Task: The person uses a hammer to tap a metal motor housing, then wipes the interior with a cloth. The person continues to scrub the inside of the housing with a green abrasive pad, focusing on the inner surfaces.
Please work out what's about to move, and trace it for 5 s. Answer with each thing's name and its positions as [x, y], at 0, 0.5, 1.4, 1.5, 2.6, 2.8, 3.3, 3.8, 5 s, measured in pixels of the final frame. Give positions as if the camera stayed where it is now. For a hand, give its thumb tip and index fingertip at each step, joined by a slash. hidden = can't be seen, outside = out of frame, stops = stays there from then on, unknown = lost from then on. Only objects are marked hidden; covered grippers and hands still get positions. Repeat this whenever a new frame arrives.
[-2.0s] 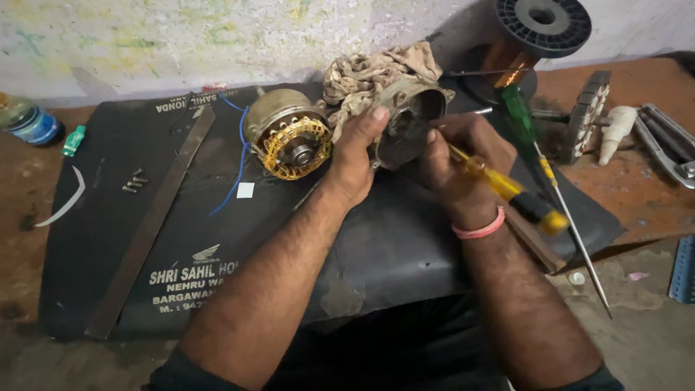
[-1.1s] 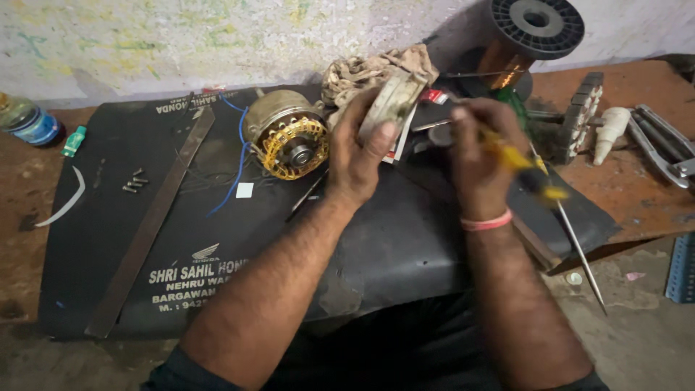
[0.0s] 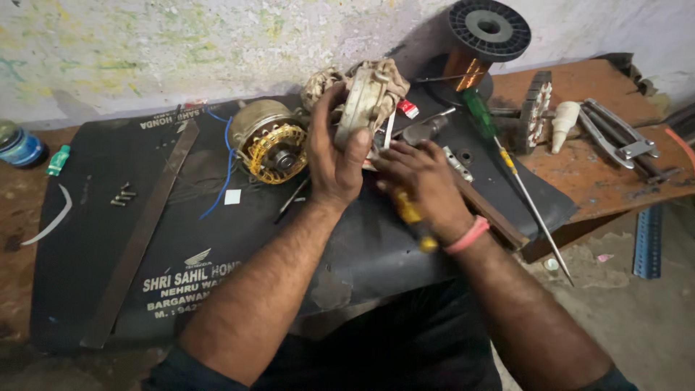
round metal motor housing cover: [365, 104] [379, 122] [380, 122] [381, 124] [376, 121] [374, 122] [377, 122] [380, 120] [362, 101]
yellow-handled screwdriver: [405, 204] [483, 179] [464, 166] [452, 174] [448, 161] [437, 171] [444, 171] [424, 176] [393, 208]
left hand: [363, 133]/[340, 84] [348, 116]/[370, 103] [353, 119]/[373, 103] [353, 116]/[373, 102] [331, 107]/[358, 98] [326, 103]/[361, 96] [329, 103]/[359, 92] [340, 103]/[367, 99] [353, 132]/[342, 71]
right hand: [382, 187]/[375, 160] [419, 145]/[426, 137] [404, 132]/[412, 128] [399, 136]/[409, 129] [400, 133]/[402, 125] [391, 137]/[397, 129] [394, 135]/[397, 131] [382, 139]/[389, 131] [369, 189]/[362, 172]

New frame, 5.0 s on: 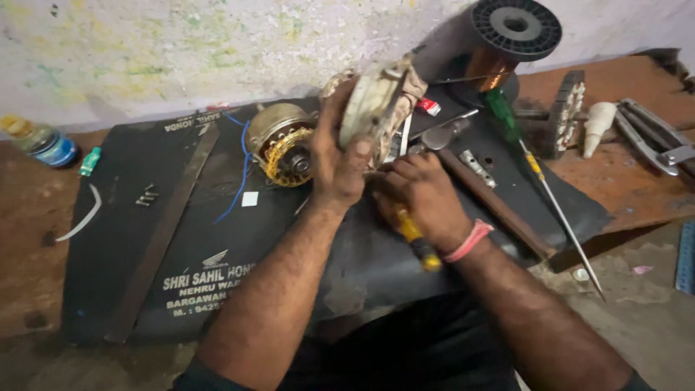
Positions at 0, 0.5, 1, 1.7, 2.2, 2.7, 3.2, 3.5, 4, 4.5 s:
round metal motor housing cover: [374, 110] [395, 131] [394, 131] [399, 136] [393, 131] [352, 147] [121, 228] [92, 218] stops
yellow-handled screwdriver: [405, 220] [481, 220] [441, 203] [467, 194] [524, 93] [503, 126] [484, 155] stops
left hand: [363, 143]/[353, 79] [368, 122]/[385, 104] [367, 123]/[389, 112] [381, 131]/[393, 112] [377, 142]/[381, 102] [337, 189]/[331, 116] [33, 223]/[105, 201] [21, 195]/[15, 194] [243, 151]/[248, 130] [268, 139]/[264, 145]
right hand: [382, 198]/[375, 181] [425, 175]/[431, 167] [397, 163]/[406, 155] [413, 153]/[423, 151] [472, 135]/[481, 128] [417, 157]/[434, 141] [362, 188]/[369, 175] [362, 195]/[369, 179] [362, 190]/[367, 185] [363, 188]/[366, 182]

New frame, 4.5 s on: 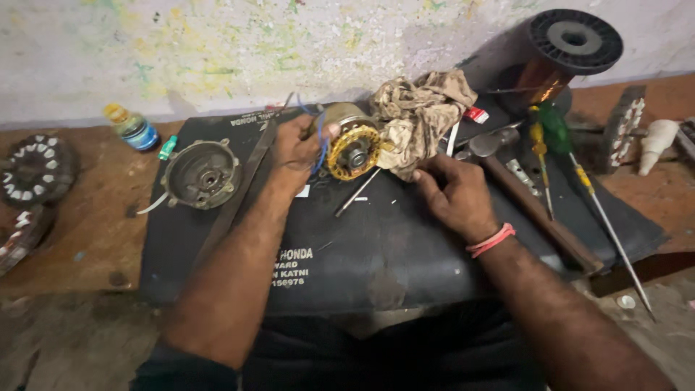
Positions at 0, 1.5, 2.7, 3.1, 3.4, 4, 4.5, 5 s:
dirty beige cloth: [419, 116] [422, 110] [419, 95] [422, 96] [411, 99] [412, 102] [411, 99] [402, 105]
motor with copper windings and blue wires: [347, 141] [286, 126] stops
left hand: [335, 124]/[330, 131] [382, 112]/[377, 63] [380, 126]/[381, 97] [351, 111]/[366, 63] [317, 88]/[363, 55] [311, 85]/[359, 54] [417, 114]/[405, 92] [397, 120]/[415, 109]
right hand: [417, 173]/[420, 168] [405, 146]/[418, 144] [389, 121]/[387, 97] [444, 75]/[452, 78] [379, 143]/[367, 127] [368, 168]/[357, 152] [435, 87]/[435, 93] [415, 92]/[429, 70]

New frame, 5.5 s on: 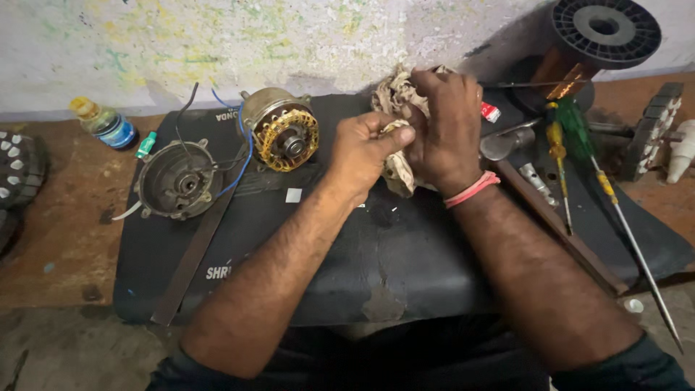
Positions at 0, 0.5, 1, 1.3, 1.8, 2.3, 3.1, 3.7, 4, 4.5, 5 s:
round metal motor housing cover: [178, 179] [178, 179] [178, 179] [178, 179] [178, 179] [178, 179] [170, 180] [138, 239] [218, 284] [351, 181] [349, 161]
dirty beige cloth: [404, 117] [396, 117] [396, 121] [395, 119] [393, 124] [406, 100] [399, 115] [414, 114] [402, 116] [409, 119] [415, 119]
thin metal rod: [353, 202] [353, 202] [353, 202] [353, 202] [353, 202] [353, 202] [353, 202] [353, 202] [356, 227] [422, 250] [422, 250]
left hand: [409, 133]/[409, 131] [404, 128]/[413, 125] [395, 121]/[397, 115] [396, 128]/[409, 106] [370, 100]/[390, 96] [372, 121]/[420, 106] [140, 193]/[119, 200] [69, 240]/[40, 248] [170, 277]/[145, 279] [342, 171]/[329, 157] [339, 157]/[339, 132]
right hand: [408, 107]/[414, 72] [401, 110]/[419, 71] [402, 114]/[416, 76] [406, 112]/[422, 72] [384, 126]/[397, 81] [409, 98]/[416, 99] [420, 98]/[445, 91] [386, 167]/[365, 157] [365, 193]/[362, 177] [436, 114]/[440, 101] [361, 181]/[355, 167]

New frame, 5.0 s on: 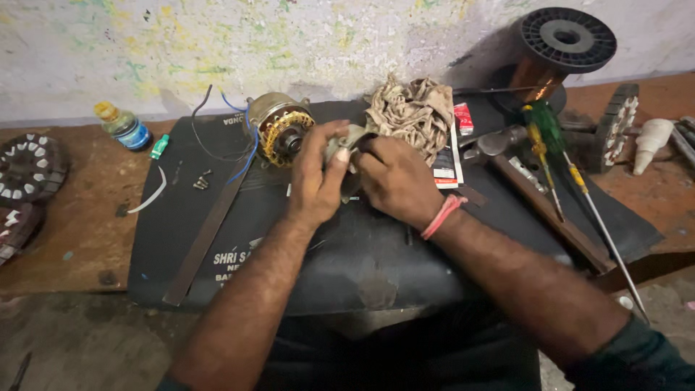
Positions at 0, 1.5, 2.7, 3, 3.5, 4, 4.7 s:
round metal motor housing cover: [351, 157] [351, 156] [350, 169] [357, 142] [353, 162] stops
left hand: [341, 151]/[342, 129] [338, 144]/[342, 124] [374, 131]/[349, 109] [345, 132]/[330, 91] [338, 156]/[331, 132] stops
right hand: [362, 174]/[356, 161] [361, 174]/[352, 163] [380, 180]/[382, 165] [384, 168]/[383, 156] [362, 179]/[354, 162] [366, 160]/[354, 160] [344, 176]/[346, 170]

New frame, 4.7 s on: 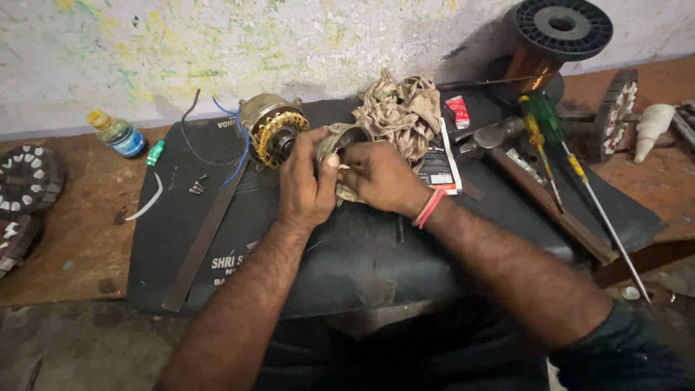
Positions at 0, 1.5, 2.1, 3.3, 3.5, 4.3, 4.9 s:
left hand: [331, 155]/[324, 130] [331, 151]/[324, 126] [325, 146]/[300, 132] [327, 153]/[314, 120] [327, 153]/[318, 121] [328, 147]/[323, 116] [329, 147]/[323, 117]
right hand: [338, 175]/[340, 168] [342, 161]/[337, 165] [395, 165]/[375, 143] [350, 167]/[355, 153] [347, 157]/[353, 152] [348, 168]/[343, 160] [346, 172]/[344, 155]

